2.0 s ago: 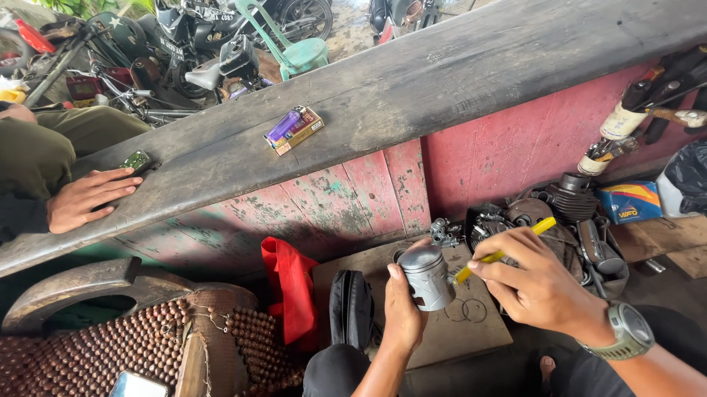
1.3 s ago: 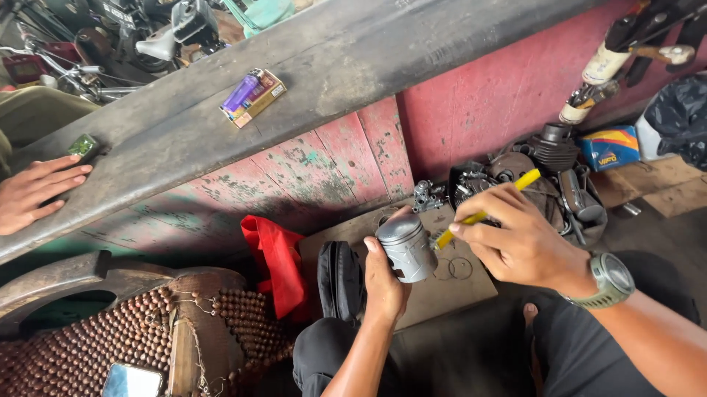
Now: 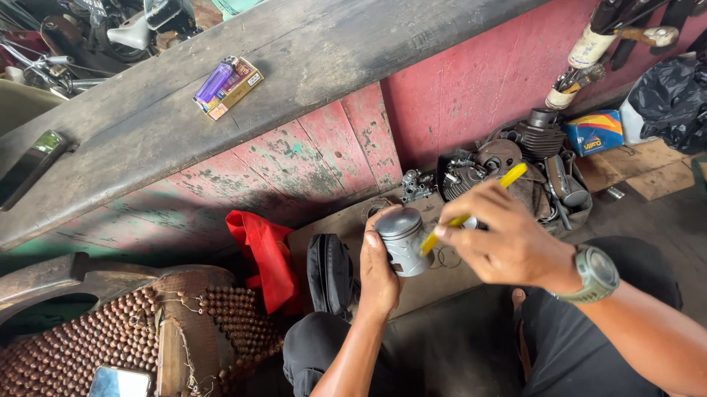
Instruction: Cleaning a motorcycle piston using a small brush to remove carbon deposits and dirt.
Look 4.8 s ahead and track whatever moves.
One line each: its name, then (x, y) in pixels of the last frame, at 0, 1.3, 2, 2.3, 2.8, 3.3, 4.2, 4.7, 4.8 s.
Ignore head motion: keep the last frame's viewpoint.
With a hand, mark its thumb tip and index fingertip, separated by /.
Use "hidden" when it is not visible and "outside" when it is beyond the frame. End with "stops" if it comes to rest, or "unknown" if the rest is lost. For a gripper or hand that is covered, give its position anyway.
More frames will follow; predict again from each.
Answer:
small yellow brush: (473, 207) (469, 220) (460, 226) (470, 216) (459, 225) (477, 204) (462, 235) (480, 203) (475, 214)
left hand: (367, 237)/(394, 209) (366, 243)/(389, 217) (358, 239)/(387, 217) (357, 240)/(385, 218) (359, 238)/(391, 206) (359, 240)/(394, 209) (365, 242)/(402, 209) (350, 244)/(392, 204) (354, 243)/(393, 203)
right hand: (449, 232)/(447, 247) (443, 249)/(439, 248) (433, 256)/(431, 255) (433, 246)/(441, 244) (432, 254)/(427, 251) (443, 225)/(448, 229) (432, 264)/(426, 260) (451, 219)/(452, 235) (448, 232)/(448, 249)

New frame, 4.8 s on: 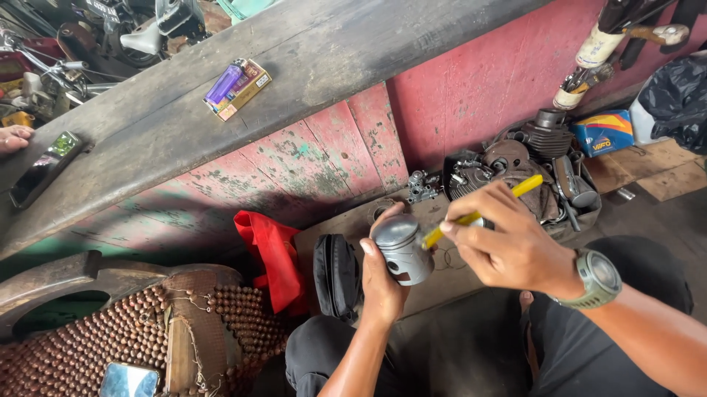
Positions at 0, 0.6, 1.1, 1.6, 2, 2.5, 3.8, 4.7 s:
small yellow brush: (481, 212) (477, 209) (470, 225) (472, 217) (476, 206) (468, 227) (481, 207) (482, 202)
left hand: (360, 241)/(399, 202) (361, 242)/(402, 205) (375, 242)/(412, 210) (372, 243)/(410, 211) (359, 239)/(403, 202) (365, 242)/(398, 207) (431, 254)/(393, 203) (435, 247)/(378, 209)
right hand: (454, 230)/(453, 246) (454, 225)/(453, 240) (444, 251)/(446, 253) (444, 243)/(448, 242) (454, 220)/(452, 234) (445, 247)/(447, 265) (455, 225)/(454, 243) (456, 218)/(457, 231)

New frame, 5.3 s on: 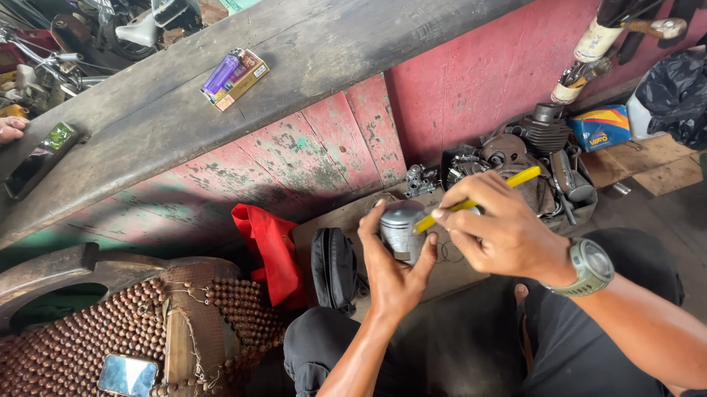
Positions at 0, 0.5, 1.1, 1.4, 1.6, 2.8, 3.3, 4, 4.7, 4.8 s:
small yellow brush: (475, 201) (474, 197) (474, 200) (472, 198) (472, 195) (476, 198) (471, 207) (464, 213) (462, 193) (463, 191)
left hand: (438, 236)/(382, 199) (428, 236)/(366, 205) (430, 236)/(375, 204) (431, 238)/(378, 203) (431, 238)/(380, 202) (427, 233)/(385, 204) (424, 229)/(373, 206) (424, 229)/(369, 207) (417, 237)/(372, 200) (414, 238)/(370, 201)
right hand: (448, 218)/(451, 233) (447, 210)/(447, 225) (450, 215)/(450, 227) (453, 209)/(451, 218) (453, 209)/(449, 217) (450, 214)/(446, 223) (443, 222)/(440, 234) (438, 228)/(433, 236) (448, 203)/(451, 211) (448, 202)/(453, 210)

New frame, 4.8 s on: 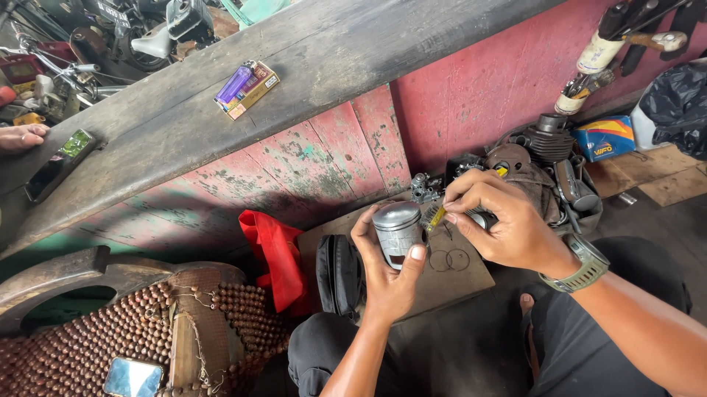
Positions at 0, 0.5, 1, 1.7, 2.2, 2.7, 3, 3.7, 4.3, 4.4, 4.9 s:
silver motorcycle piston: (399, 234) (401, 233) (401, 234) (403, 234) (392, 244) (387, 244) (390, 245) (398, 237) (398, 239) (399, 238) (401, 243)
small yellow brush: (465, 198) (455, 204) (460, 208) (462, 205) (446, 220) (443, 218) (444, 218) (458, 204) (461, 206) (454, 216) (459, 204)
left hand: (417, 245)/(375, 208) (425, 247)/(377, 210) (420, 251)/(379, 214) (420, 249)/(381, 212) (409, 260)/(371, 224) (404, 263)/(363, 223) (410, 263)/(368, 218) (408, 250)/(386, 208) (404, 253)/(389, 208) (407, 251)/(391, 208) (402, 255)/(398, 208)
right hand: (451, 210)/(456, 217) (445, 216)/(454, 225) (445, 220)/(461, 227) (448, 218)/(462, 223) (429, 239)/(440, 242) (433, 236)/(439, 239) (433, 235)/(444, 237) (441, 220)/(456, 225) (443, 219)/(459, 226) (437, 232)/(452, 238) (442, 216)/(458, 223)

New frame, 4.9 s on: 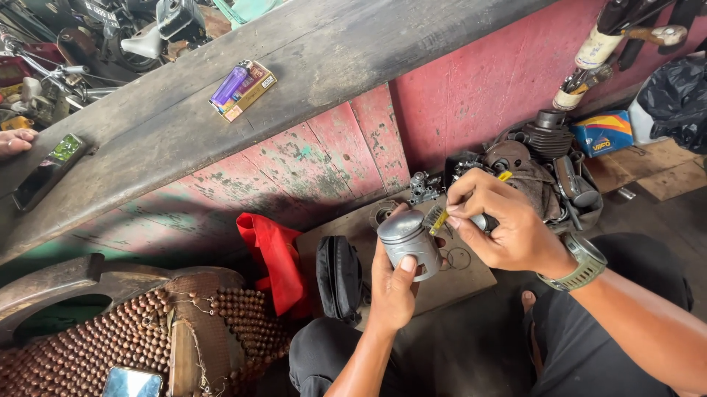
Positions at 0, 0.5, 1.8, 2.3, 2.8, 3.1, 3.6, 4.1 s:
left hand: (411, 256)/(404, 208) (415, 257)/(397, 209) (422, 253)/(395, 205) (430, 254)/(398, 204) stops
right hand: (452, 216)/(468, 222) (454, 216)/(471, 222) (454, 221)/(469, 228) (450, 236)/(467, 240) (449, 239)/(464, 242) (450, 238)/(462, 241) (452, 232)/(467, 236) (456, 223)/(471, 228)

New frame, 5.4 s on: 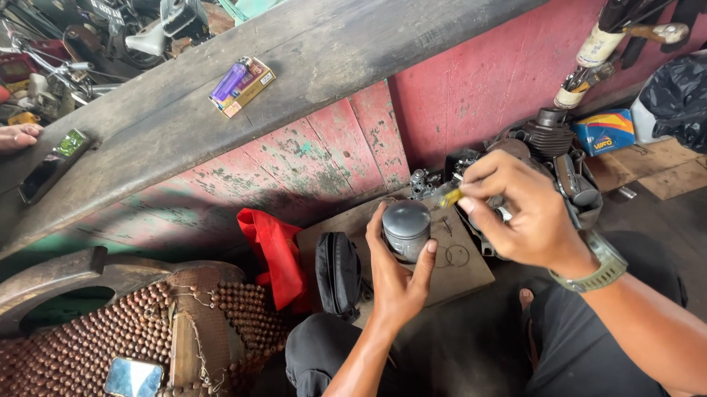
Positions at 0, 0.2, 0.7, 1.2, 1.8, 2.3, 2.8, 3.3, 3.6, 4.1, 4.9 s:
silver motorcycle piston: (407, 229) (408, 229) (410, 235) (410, 238) (409, 238) (409, 238) (410, 241) (407, 241) (407, 243) stops
small yellow brush: (468, 191) (473, 188) (478, 192) (475, 193) (475, 200) (475, 199) (469, 208) (467, 208) (469, 205) (467, 209) (466, 214)
left hand: (430, 244)/(382, 207) (430, 248)/(385, 202) (396, 251)/(399, 198) (398, 253)/(403, 198) (403, 252)/(403, 200) (403, 250)/(403, 199) (402, 252)/(405, 200) (398, 254)/(399, 200) (397, 255)/(404, 201) (399, 254)/(408, 200) (399, 254)/(411, 203)
right hand: (466, 198)/(471, 196) (470, 188)/(470, 189) (458, 199)/(462, 202) (456, 206)/(466, 215) (454, 215)/(468, 220) (454, 214)/(464, 218) (451, 226)/(461, 229) (449, 226)/(459, 228) (453, 223)/(463, 225) (450, 229)/(460, 230) (447, 236)/(457, 239)

